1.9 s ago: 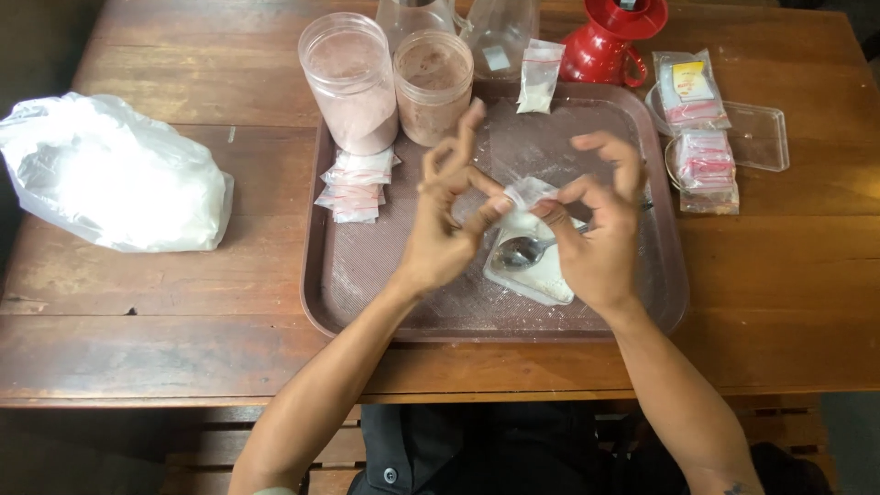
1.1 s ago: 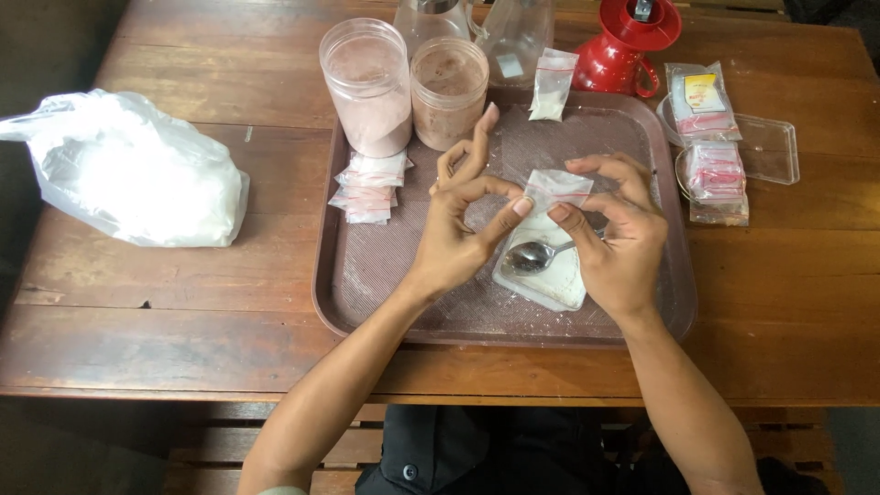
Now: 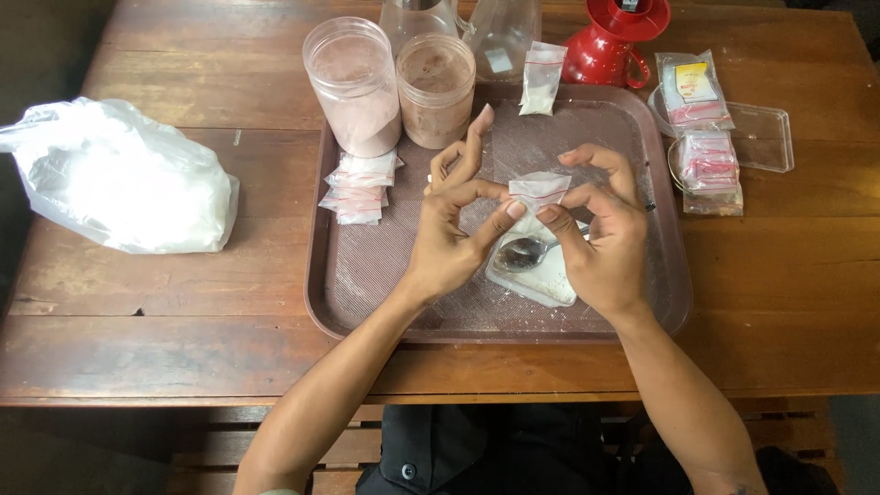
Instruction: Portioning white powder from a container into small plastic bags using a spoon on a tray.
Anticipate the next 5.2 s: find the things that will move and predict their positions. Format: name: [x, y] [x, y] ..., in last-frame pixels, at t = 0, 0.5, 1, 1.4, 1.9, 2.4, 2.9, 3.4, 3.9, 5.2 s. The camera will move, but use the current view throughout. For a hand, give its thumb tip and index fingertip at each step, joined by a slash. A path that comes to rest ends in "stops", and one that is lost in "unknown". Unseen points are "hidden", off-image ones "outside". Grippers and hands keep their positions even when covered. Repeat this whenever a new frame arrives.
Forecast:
small zip bag of white powder: [538, 198] [506, 162] [524, 193] [544, 201] [524, 204] [519, 196] [518, 214] [531, 225] [528, 230] [528, 233]
left hand: [524, 202]/[522, 198] [499, 185]/[500, 184] [511, 208]/[514, 200] [519, 219]/[524, 212] [526, 226]/[534, 222] [516, 213]/[531, 214] [517, 215]/[529, 224] [527, 228]/[541, 241] [521, 226]/[536, 243] [529, 221]/[534, 248]
right hand: [541, 198]/[559, 216] [574, 212]/[574, 203] [558, 250]/[525, 230] [579, 255]/[540, 226] [593, 282]/[522, 221] [581, 276]/[527, 215] [564, 287]/[513, 228] [547, 297]/[507, 249] [551, 304]/[493, 260] [623, 281]/[502, 264]

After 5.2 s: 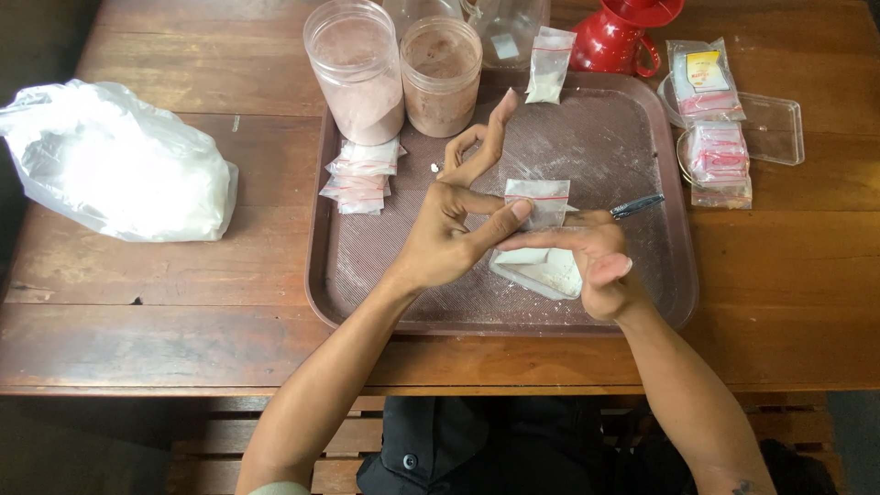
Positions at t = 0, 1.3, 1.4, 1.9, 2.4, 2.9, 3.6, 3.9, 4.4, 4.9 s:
small zip bag of white powder: [531, 221] [527, 214] [527, 212] [527, 217] [517, 211] [514, 205] [555, 149] [554, 140] [543, 147] [526, 145]
left hand: [532, 209]/[536, 238] [524, 192]/[525, 225] [522, 193]/[530, 217] [523, 194]/[532, 217] [515, 187]/[519, 213] [508, 179]/[502, 218] [524, 183]/[532, 157] [529, 193]/[524, 157] [533, 196]/[540, 171] [516, 179]/[518, 147]
right hand: [628, 271]/[504, 253] [631, 248]/[504, 251] [626, 248]/[501, 247] [616, 241]/[509, 234] [601, 246]/[503, 238] [600, 243]/[504, 231] [567, 189]/[563, 162] [561, 180]/[574, 132] [549, 198]/[556, 150] [573, 168]/[590, 133]

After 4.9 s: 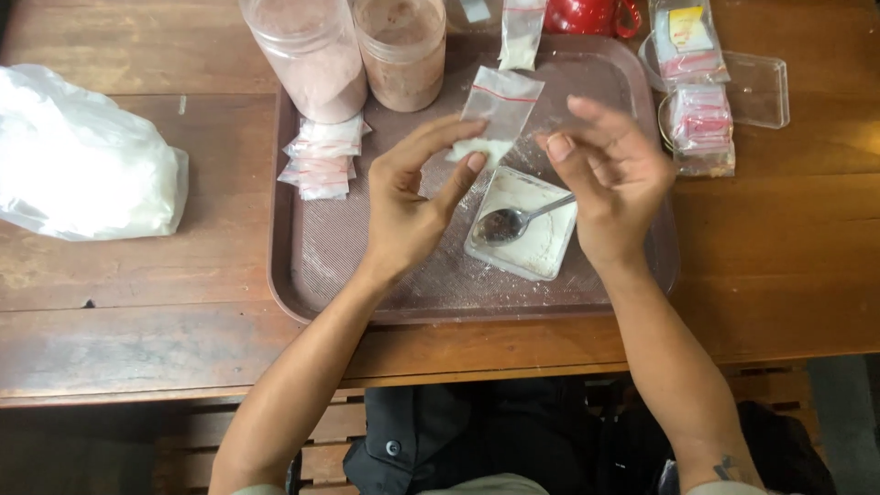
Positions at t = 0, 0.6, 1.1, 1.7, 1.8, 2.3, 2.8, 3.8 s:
small zip bag of white powder: [494, 117] [501, 118] [493, 112] [510, 96] [510, 97] [520, 133] [511, 156] [508, 143]
left hand: [485, 156]/[485, 119] [493, 169]/[488, 130] [493, 168]/[483, 117] [492, 223]/[492, 92] [492, 222]/[491, 93] [502, 181]/[503, 131] [497, 169]/[494, 154] [517, 188]/[516, 164]
right hand: [547, 141]/[566, 100] [537, 159]/[559, 97] [545, 143]/[554, 110] [532, 153]/[558, 80] [538, 151]/[554, 87] [538, 146]/[535, 136] [514, 155]/[521, 161] [532, 138]/[525, 145]

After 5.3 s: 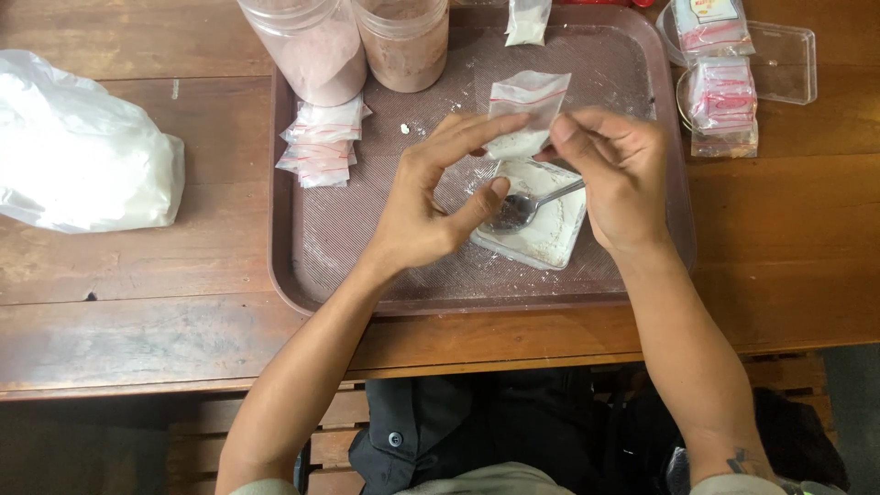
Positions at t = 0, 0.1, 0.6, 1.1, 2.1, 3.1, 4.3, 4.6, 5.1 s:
left hand: [507, 185]/[523, 121] [505, 175]/[516, 114] [509, 175]/[518, 109] [510, 158]/[519, 114] [494, 142]/[463, 81] [493, 144]/[465, 111] [511, 177]/[524, 130] [506, 177]/[522, 127] [498, 183]/[521, 127]
right hand: [555, 130]/[547, 128] [566, 123]/[552, 117] [519, 154]/[521, 155] [544, 124]/[533, 133] [541, 128]/[535, 134] [539, 131]/[532, 136] [545, 129]/[538, 139] [561, 131]/[545, 145] [662, 109]/[536, 108]

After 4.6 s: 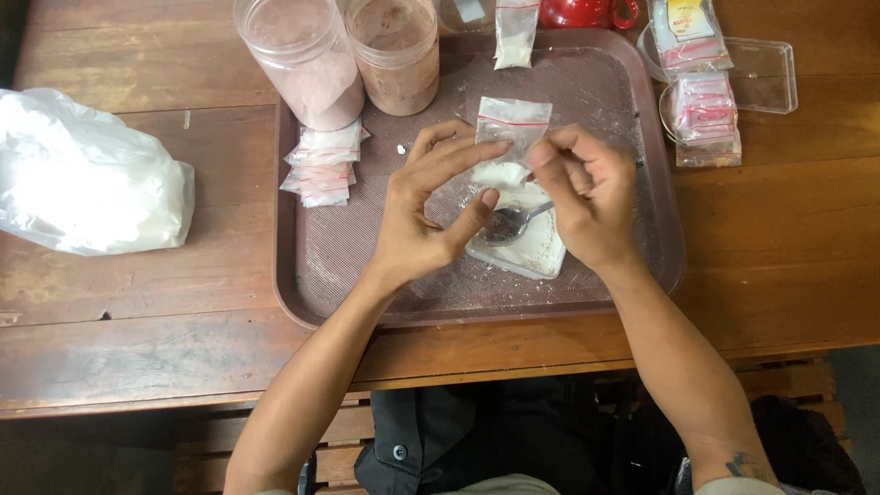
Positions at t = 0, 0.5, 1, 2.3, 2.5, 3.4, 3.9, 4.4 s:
small zip bag of white powder: [509, 142] [517, 136] [499, 120] [513, 148] [525, 151] [507, 158] stops
left hand: [493, 194]/[504, 148] [486, 199]/[503, 147] [483, 189]/[495, 115] [481, 218]/[503, 138] [487, 226]/[518, 145] [448, 216]/[490, 134] [446, 217]/[489, 121] [448, 217]/[488, 123]
right hand: [544, 150]/[530, 162] [631, 127]/[519, 129] [595, 129]/[535, 125] [577, 164]/[489, 174] [588, 154]/[494, 169] [581, 167]/[510, 184] [553, 177]/[502, 180] [562, 178]/[505, 179]

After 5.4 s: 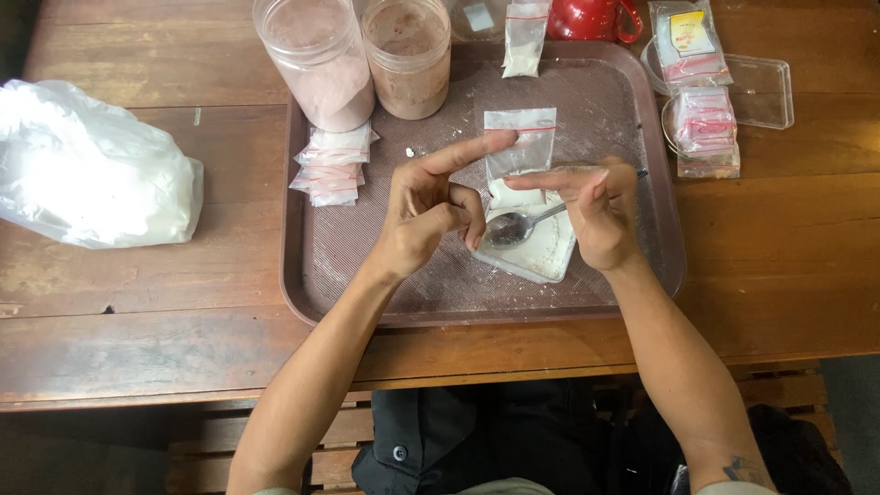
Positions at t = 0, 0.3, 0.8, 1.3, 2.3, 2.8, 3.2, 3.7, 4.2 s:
small zip bag of white powder: [518, 157] [512, 144] [528, 162] [523, 152] [509, 130] [506, 132] [508, 132] [515, 139] [526, 169]
left hand: [462, 221]/[504, 127] [460, 220]/[502, 118] [470, 227]/[516, 140] [464, 225]/[508, 135] [461, 220]/[499, 118] [466, 219]/[499, 126] [468, 219]/[499, 130] [456, 222]/[498, 138] [459, 233]/[516, 150]
right hand: [601, 174]/[514, 179] [614, 169]/[526, 160] [595, 177]/[513, 186] [593, 186]/[520, 179] [547, 161]/[563, 104] [539, 166]/[569, 91] [536, 171]/[582, 78] [566, 174]/[570, 139] [545, 222]/[486, 183]

